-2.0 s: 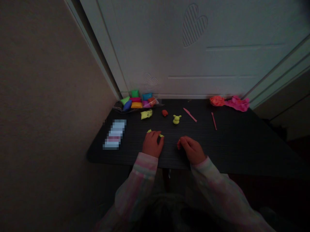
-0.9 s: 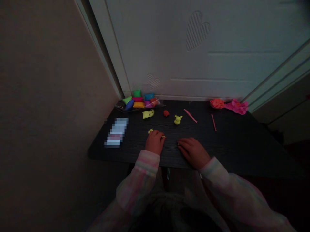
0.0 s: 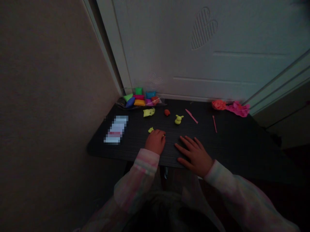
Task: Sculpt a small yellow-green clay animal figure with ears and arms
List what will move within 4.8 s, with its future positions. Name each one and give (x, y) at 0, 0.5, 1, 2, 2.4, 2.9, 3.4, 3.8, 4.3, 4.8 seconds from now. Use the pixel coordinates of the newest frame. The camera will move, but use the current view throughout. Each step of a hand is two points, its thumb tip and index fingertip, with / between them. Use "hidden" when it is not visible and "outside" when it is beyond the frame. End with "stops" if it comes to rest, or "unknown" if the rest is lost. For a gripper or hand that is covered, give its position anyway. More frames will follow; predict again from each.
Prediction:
thin yellow-green clay strip: hidden (179, 146) (179, 141) (178, 140) (178, 140) (178, 142) (178, 144) (178, 138) (176, 143) (172, 146)
right hand: (179, 158)/(176, 144) (179, 157)/(175, 144) (180, 154)/(178, 141) (179, 156)/(175, 144) (180, 152)/(179, 140) (178, 155)/(176, 142) (178, 156)/(174, 143) (179, 153)/(177, 139) (180, 153)/(177, 141) (175, 147)/(175, 146)

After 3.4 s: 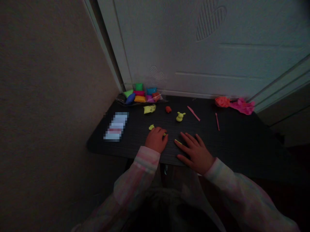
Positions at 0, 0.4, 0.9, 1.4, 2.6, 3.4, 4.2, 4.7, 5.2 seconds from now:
pink plastic clay knife: (194, 113) (194, 113) (194, 113) (194, 113) hidden (179, 143) (177, 141) (196, 126) (198, 127)
right hand: (178, 154)/(175, 141) (179, 150)/(177, 137) (180, 151)/(177, 139) (175, 145)/(175, 144) unknown

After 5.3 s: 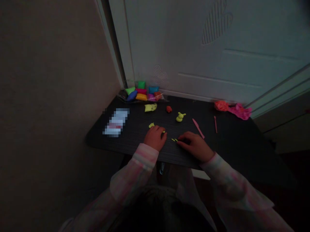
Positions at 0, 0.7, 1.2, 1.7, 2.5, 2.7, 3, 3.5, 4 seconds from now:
left hand: (166, 133)/(166, 131) (166, 133)/(166, 131) (172, 140)/(172, 139) (174, 138)/(174, 134) (174, 137)/(175, 133) (175, 143)/(175, 140) (175, 143)/(175, 142) (175, 140)/(174, 138) (174, 138)/(173, 136)
right hand: (179, 142)/(178, 141) (177, 142)/(177, 140) (178, 140)/(178, 141) (177, 138)/(177, 138) (178, 137)/(177, 136) (180, 137)/(180, 136) (181, 140)/(179, 133) (180, 144)/(176, 135) (180, 146)/(176, 136)

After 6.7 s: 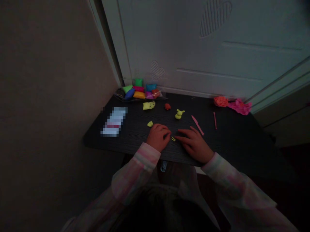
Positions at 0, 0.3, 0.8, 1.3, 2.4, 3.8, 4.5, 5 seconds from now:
yellow-green clay animal figure: (179, 115) (179, 115) (179, 115) (179, 115) (179, 115) (185, 133) (182, 137) (181, 135)
left hand: (170, 134)/(172, 134) (170, 134)/(171, 134) (170, 134)/(171, 134) (170, 134)/(172, 134) (173, 135)/(172, 134) (169, 138)/(169, 136) (171, 142)/(171, 139) (174, 139)/(173, 136)
right hand: (183, 142)/(175, 138) (183, 141)/(177, 135) (178, 139)/(178, 138) (178, 140)/(177, 138) (176, 136)/(175, 134) (183, 145)/(182, 131) (180, 149)/(179, 136) (179, 146)/(179, 134)

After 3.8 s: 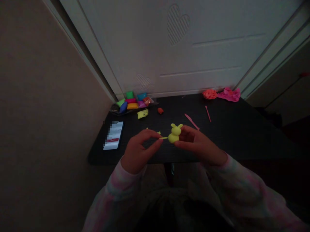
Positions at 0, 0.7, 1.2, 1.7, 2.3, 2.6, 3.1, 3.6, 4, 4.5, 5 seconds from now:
thin yellow-green clay strip: (164, 138) (163, 141) (165, 137) (165, 129) (164, 133) stops
left hand: (161, 141)/(161, 139) (162, 144)/(163, 142) (166, 141)/(165, 138) (166, 132)/(164, 131) (166, 135)/(164, 133) (167, 135)/(165, 133) (167, 135)/(165, 134) (168, 135)/(166, 134) (168, 135)/(166, 134) (164, 135)/(163, 131) (161, 136)/(161, 133)
right hand: (174, 145)/(172, 132) (172, 150)/(169, 138) (171, 146)/(170, 135) (172, 137)/(172, 130) (170, 140)/(170, 133) stops

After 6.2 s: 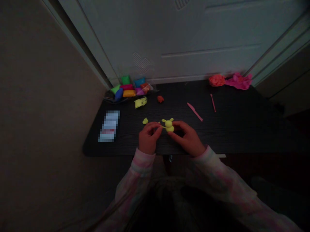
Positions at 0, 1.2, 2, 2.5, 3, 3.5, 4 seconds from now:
yellow-green clay animal figure: (169, 126) (170, 125) (169, 125) (170, 124) (172, 105) (171, 107) (173, 104)
thin yellow-green clay strip: (164, 127) (164, 126) (163, 127) (156, 125) stops
right hand: (169, 134)/(169, 126) (169, 134)/(169, 125) (169, 134)/(169, 125) (170, 132)/(170, 124) (172, 109)/(171, 105) stops

